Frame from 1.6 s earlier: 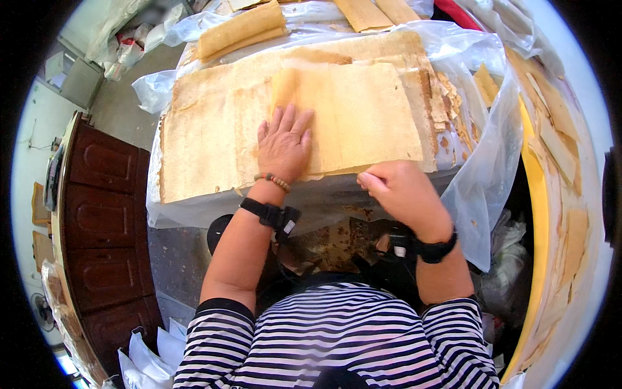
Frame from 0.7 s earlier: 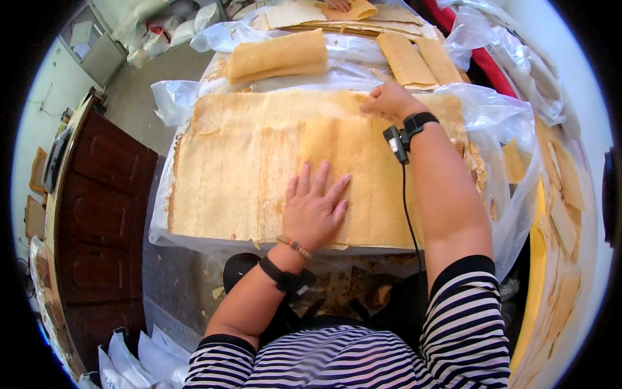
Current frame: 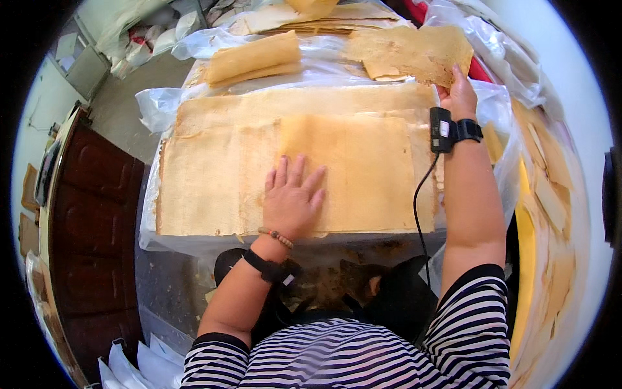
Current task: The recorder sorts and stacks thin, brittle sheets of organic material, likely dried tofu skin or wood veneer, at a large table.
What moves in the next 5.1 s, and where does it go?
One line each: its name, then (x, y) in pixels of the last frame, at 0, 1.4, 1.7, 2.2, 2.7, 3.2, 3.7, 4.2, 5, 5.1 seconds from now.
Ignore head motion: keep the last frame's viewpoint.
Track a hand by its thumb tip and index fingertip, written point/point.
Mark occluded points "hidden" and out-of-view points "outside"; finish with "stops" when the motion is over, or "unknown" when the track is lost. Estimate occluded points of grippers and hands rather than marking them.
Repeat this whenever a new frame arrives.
golden tofu skin sheet with brown edge: (348, 173) (348, 173) (351, 170) (309, 203) (284, 184) (276, 187) (266, 185) (265, 184) (274, 178) (276, 177)
torn pale tofu skin scrap: (410, 54) (476, 148) stops
left hand: (316, 186)/(316, 162) (364, 217)/(363, 188) (367, 211)/(368, 192) (259, 219)/(280, 210) (251, 230)/(255, 216) (249, 208)/(252, 206) (241, 210)/(245, 204) (225, 214)/(213, 204) (299, 138)/(287, 136) (299, 139)/(287, 138)
right hand: (454, 62)/(449, 61) (421, 214)/(411, 216) (419, 216)/(411, 218) (355, 232)/(341, 230) (330, 269)/(323, 255) (295, 234)/(284, 207) (283, 233)/(268, 207) (280, 231)/(269, 201) (277, 233)/(273, 207) (275, 233)/(273, 206)

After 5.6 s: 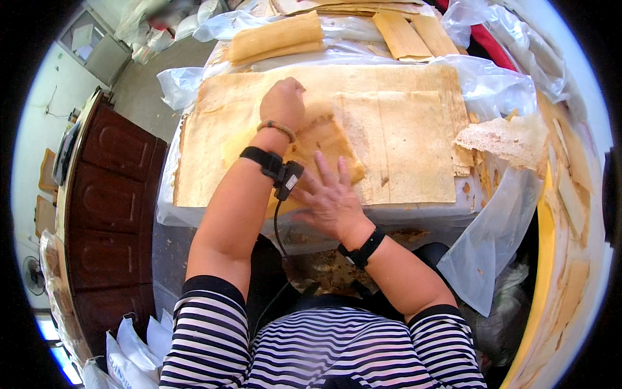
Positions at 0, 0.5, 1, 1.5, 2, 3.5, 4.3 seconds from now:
golden tofu skin sheet with brown edge: (306, 148) (316, 143) (293, 145) (283, 175) (282, 178) (297, 151) (289, 26)
left hand: (306, 84)/(301, 84) (329, 71)/(332, 62) (300, 186)/(299, 151) (248, 211)/(265, 200) (237, 187)/(245, 182) (260, 168)/(269, 150) (278, 50)/(284, 26)
right hand: (296, 211)/(291, 184) (299, 216)/(293, 188) (302, 209)/(297, 174) (352, 192)/(334, 176) (343, 166)/(340, 162) (360, 151)/(362, 126) (429, 129)/(421, 118)

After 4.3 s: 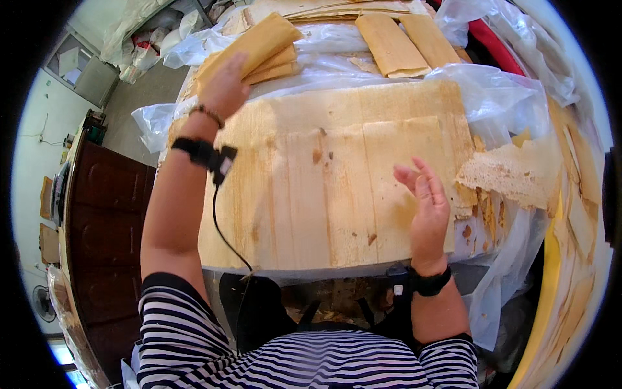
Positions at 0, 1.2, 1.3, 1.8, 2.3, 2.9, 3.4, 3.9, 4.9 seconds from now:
golden tofu skin sheet with brown edge: (251, 51) (241, 61) (241, 61) (241, 61) (241, 61) (241, 61) (241, 61) (241, 61) hidden
ragged tapered tofu skin scrap: hidden (402, 144) (403, 154) (467, 256) stops
long golden tofu skin sheet: (316, 190) (316, 190) (316, 190) (289, 213) (293, 211) (329, 201) (342, 216) (321, 219) (260, 225)
left hand: (243, 80)/(247, 51) (349, 216)/(353, 205) (350, 235)/(361, 224) (192, 262)/(198, 264) (194, 235)/(187, 224) (353, 250)/(358, 230) (373, 267)/(381, 244) (284, 244)/(280, 216) (234, 280)/(233, 270)
right hand: (422, 174)/(413, 157) (499, 215)/(480, 202) (473, 232)/(446, 216) (436, 221)/(432, 209) (425, 217)/(423, 201) (376, 243)/(367, 224) (369, 266)/(360, 246) (360, 254)/(342, 243) (287, 280)/(285, 270)

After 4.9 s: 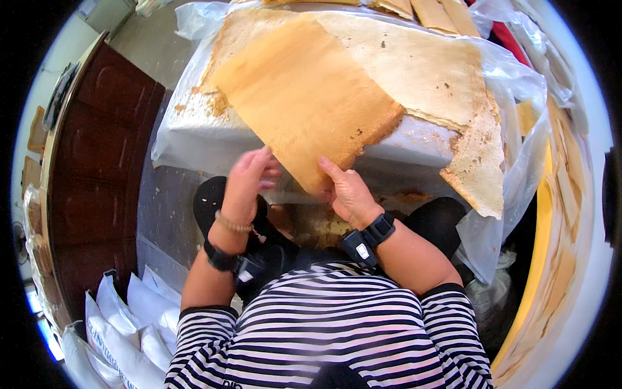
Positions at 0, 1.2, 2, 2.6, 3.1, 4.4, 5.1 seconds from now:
long golden tofu skin sheet: (306, 100) (295, 103) (292, 104) (292, 104) (293, 105) (289, 112) (289, 113)
left hand: (265, 148)/(262, 144) (300, 143)/(301, 135) unknown
right hand: (322, 155)/(315, 154) (328, 182)/(331, 192) (329, 179)/(328, 193) (320, 182)/(318, 193) (320, 179)/(320, 189) (378, 157)/(381, 164) (363, 168)/(362, 177)

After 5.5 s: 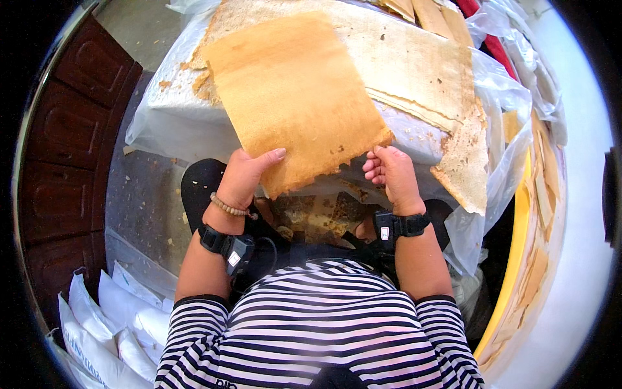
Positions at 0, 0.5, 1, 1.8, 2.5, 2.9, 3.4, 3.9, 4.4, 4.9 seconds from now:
long golden tofu skin sheet: (296, 102) (296, 103) (308, 103) (329, 89) (330, 77) (327, 76) (330, 75) (331, 96) (321, 86) (324, 87)
left hand: (280, 146)/(280, 137) (280, 147)/(280, 136) (279, 141)/(283, 130) (252, 135)/(274, 120) (279, 87)/(268, 91) (307, 112)/(308, 76) (308, 111)/(316, 82) (289, 113)/(287, 109) (259, 91)/(262, 92) (281, 83)/(270, 60)
right hand: (379, 141)/(369, 152) (387, 142)/(375, 150) (408, 161)/(418, 141) (386, 140)/(382, 131) (374, 83)/(388, 78) (334, 122)/(337, 88) (340, 123)/(343, 81) (382, 124)/(378, 115) (376, 82)/(374, 86) (367, 81)/(378, 86)

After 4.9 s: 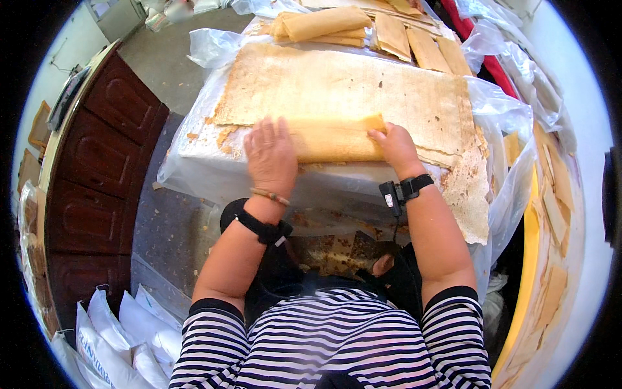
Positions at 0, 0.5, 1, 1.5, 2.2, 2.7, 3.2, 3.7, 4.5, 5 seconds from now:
long golden tofu skin sheet: (328, 139) (326, 141) (322, 144) (325, 6) (317, 20) (313, 24) (322, 20) stops
stack of large pale tofu skin sheets: (345, 95) (345, 95) (345, 95) (345, 95) (345, 95) (345, 95) (345, 95) (399, 103) (406, 86) (383, 134)
left hand: (291, 137)/(280, 116) (352, 170)/(344, 129) (314, 159)/(318, 138) (306, 19)/(318, 7) (300, 26)/(310, 20) (294, 41)/(314, 19) (342, 52)/(362, 33) (359, 138)/(374, 124) (350, 89)/(359, 86) (332, 152)/(345, 141)
right hand: (369, 128)/(380, 131) (348, 137)/(356, 113) (357, 141)/(359, 117) (375, 149)/(384, 125) (375, 157)/(380, 132) (378, 154)/(381, 133) (387, 156)/(390, 141) (443, 185)/(447, 169) (464, 171)/(464, 162) (506, 186)/(507, 176)

